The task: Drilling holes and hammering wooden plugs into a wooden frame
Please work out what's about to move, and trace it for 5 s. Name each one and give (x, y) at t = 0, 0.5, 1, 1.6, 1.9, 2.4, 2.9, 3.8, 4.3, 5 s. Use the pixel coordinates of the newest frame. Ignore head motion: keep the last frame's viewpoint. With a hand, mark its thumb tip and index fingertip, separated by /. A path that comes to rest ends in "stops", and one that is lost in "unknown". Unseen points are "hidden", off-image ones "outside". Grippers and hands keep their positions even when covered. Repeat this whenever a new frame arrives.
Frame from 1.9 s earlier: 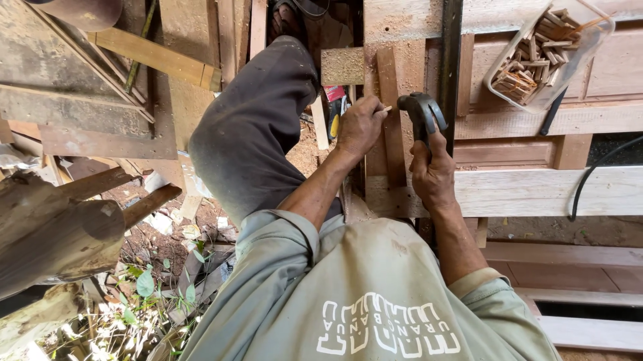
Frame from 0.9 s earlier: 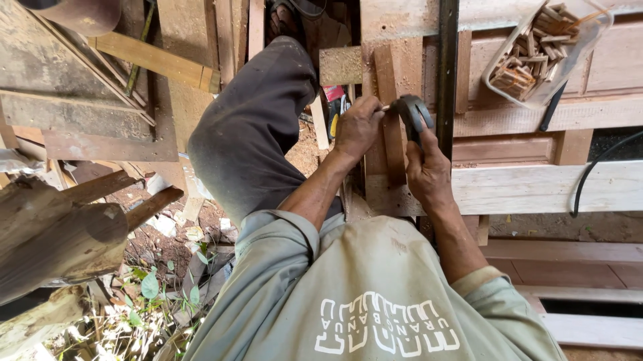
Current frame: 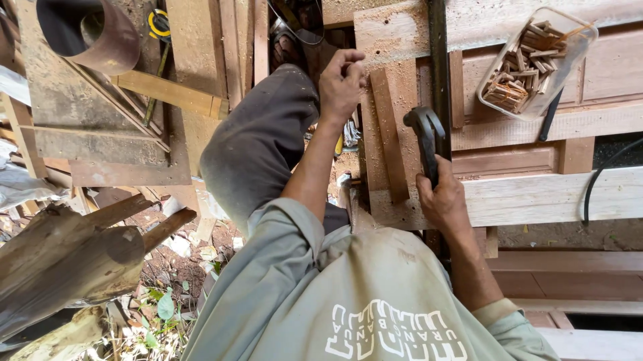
black claw hammer: (428, 145) (424, 150) (423, 151) (426, 112) (411, 64) (429, 55) (454, 53) (416, 38) (411, 45) (420, 61)
small wooden peg: (363, 60) (374, 42) (376, 46) (379, 49) stops
left hand: (358, 64)/(364, 58) (375, 45)/(375, 37) (376, 48)/(377, 41) (382, 50)/(381, 42) (381, 53)/(379, 44) (366, 61)/(349, 36) (355, 46)/(376, 61) (350, 43)/(363, 50) stops
right hand: (423, 178)/(427, 164) (416, 174)/(427, 157) (418, 175)/(430, 156) (431, 139)/(436, 112) (413, 101)/(420, 68) (427, 98)/(439, 66) (432, 99)/(443, 65) (410, 77)/(415, 43) (403, 82)/(410, 48) (408, 95)/(408, 74)

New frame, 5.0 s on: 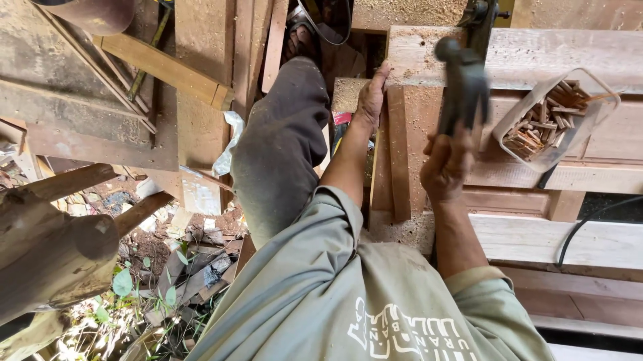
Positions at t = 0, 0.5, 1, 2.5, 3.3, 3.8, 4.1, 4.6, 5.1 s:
black claw hammer: (458, 100) (426, 97) (418, 168) (420, 180) (420, 180) (420, 180) (420, 180) (422, 165) (455, 169)
small wooden peg: hidden hidden hidden hidden (570, 146) (498, 154) (443, 160) (422, 156) (402, 139)
left hand: (387, 63)/(391, 69) (388, 61)/(401, 72) (394, 58)/(394, 65) (397, 57)/(389, 70) (404, 56)/(385, 48) (496, 163)/(521, 140) (442, 165)/(447, 159) (417, 162)/(421, 156) (400, 146)/(398, 141)
right hand: (447, 138)/(455, 122) (424, 131)/(434, 106) (426, 197)/(440, 177) (530, 112)/(534, 116) (570, 145)/(587, 141) (488, 160)/(501, 153) (446, 162)/(456, 155) (413, 186)/(434, 175) (438, 193)/(453, 177)

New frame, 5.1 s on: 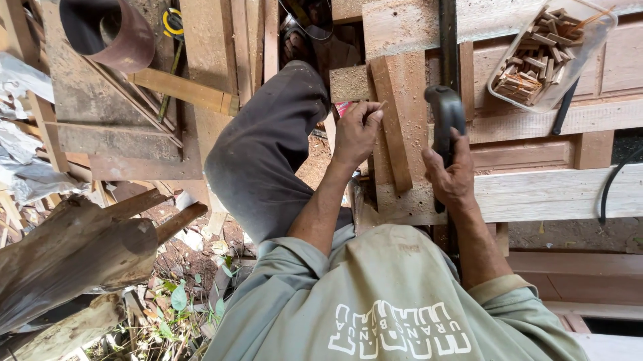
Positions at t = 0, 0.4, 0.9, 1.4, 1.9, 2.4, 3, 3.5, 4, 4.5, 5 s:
black claw hammer: (445, 125) (424, 133) (414, 126) (415, 125) (415, 131) (420, 128) (427, 140) (426, 143) (426, 145) (433, 133) (428, 16)
small wooden peg: (383, 104) (382, 115) (382, 115) (381, 113) (385, 117) (383, 114) (382, 67) (393, 2) (396, 3) (392, 10) (397, 10)
left hand: (381, 110)/(380, 107) (382, 120)/(381, 120) (380, 118)/(382, 119) (379, 119)/(381, 118) (380, 122)/(379, 121) (382, 121)/(380, 117) (380, 68)/(382, 61) (392, 6)/outside (396, 5)/(396, 1) (396, 11)/(393, 4) (396, 14)/(395, 4)
right hand: (426, 149)/(441, 132) (419, 149)/(430, 122) (408, 142)/(412, 118) (409, 146)/(415, 125) (414, 148)/(416, 127) (417, 145)/(423, 122) (418, 166)/(427, 152) (421, 166)/(431, 147) (423, 167)/(431, 147) (433, 156)/(435, 140) (426, 54)/(438, 16)

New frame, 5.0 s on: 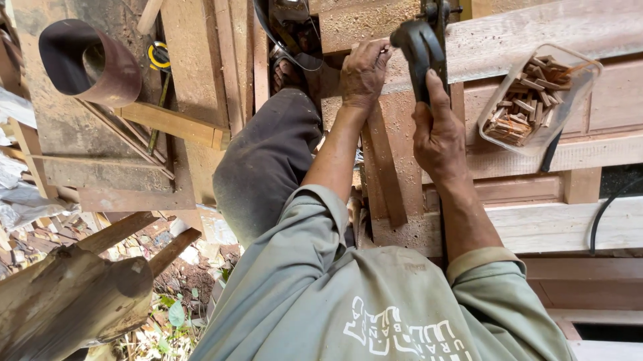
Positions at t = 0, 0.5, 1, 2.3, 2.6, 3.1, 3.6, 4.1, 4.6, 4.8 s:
black claw hammer: (421, 68) (408, 64) (421, 65) (418, 45) (403, 58) (405, 57) (399, 63) (417, 101) (526, 212) (526, 218)
left hand: (388, 52)/(386, 42) (390, 51)/(386, 43) (360, 48)/(365, 50) (360, 49)/(367, 56) (358, 49)/(368, 53) (360, 49)/(367, 45) (358, 51)/(362, 58) (372, 76)/(362, 61) (371, 124)/(371, 133) (401, 130)/(391, 117)
right hand: (420, 108)/(432, 75) (408, 100)/(418, 68) (421, 109)/(414, 95) (420, 91)/(429, 61) (409, 90)/(413, 58) (409, 92)/(417, 60) (404, 97)/(409, 65) (417, 128)/(423, 100) (503, 228)/(507, 223) (506, 230)/(507, 232)

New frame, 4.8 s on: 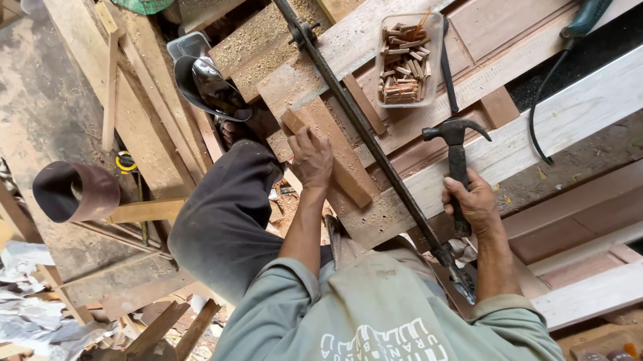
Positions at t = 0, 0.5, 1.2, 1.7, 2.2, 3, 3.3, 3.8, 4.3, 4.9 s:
black claw hammer: (457, 160) (447, 152) (447, 151) (447, 150) (446, 148) (446, 148) (445, 152) (396, 154) (335, 140) (338, 161)
small wooden peg: hidden hidden hidden hidden (376, 54) (401, 62) (385, 114) (327, 176) (294, 180) (292, 180)
short brown wooden strip: (328, 158) (330, 127) stops
left hand: (323, 135)/(309, 128) (313, 105)/(313, 100) (395, 56)/(390, 64) (412, 56)/(403, 59) (381, 57)/(378, 56) (399, 65)/(393, 62) (385, 121)/(384, 111) (332, 179)/(328, 174) (296, 186)/(289, 167) (288, 180)/(294, 178)
right hand: (446, 178)/(449, 179) (437, 169)/(441, 173) (437, 166)/(441, 173) (437, 166)/(442, 173) (435, 164)/(441, 172) (436, 165)/(442, 172) (434, 169)/(439, 175) (380, 182)/(396, 169) (349, 165)/(348, 145) (338, 187)/(350, 179)

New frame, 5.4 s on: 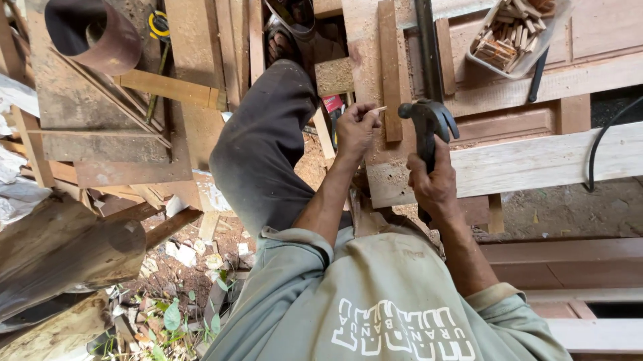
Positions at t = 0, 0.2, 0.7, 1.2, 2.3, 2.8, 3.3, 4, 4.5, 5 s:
black claw hammer: (428, 138) (437, 147) (435, 188) (446, 215) (445, 225) (436, 228) (437, 224) (450, 230) (448, 232) (458, 252)
small wooden peg: (379, 109) (385, 120) (399, 166) (401, 181) (408, 193) (406, 198) (407, 196) (409, 193) (408, 194) (402, 196)
left hand: (378, 111)/(375, 107) (383, 119)/(382, 115) (402, 171)/(402, 164) (402, 182)/(403, 178) (411, 195)/(405, 188) (409, 197)/(407, 189) (410, 195)/(405, 193) (414, 196)/(408, 190) (410, 195)/(407, 191) (379, 184)/(361, 169)
right hand: (413, 156)/(423, 136) (427, 162)/(441, 142) (429, 206)/(438, 187) (432, 234)/(446, 213) (438, 242)/(444, 225) (433, 249)/(439, 229) (435, 245)/(441, 223) (447, 257)/(458, 237) (445, 260)/(454, 243) (442, 262)/(442, 249)

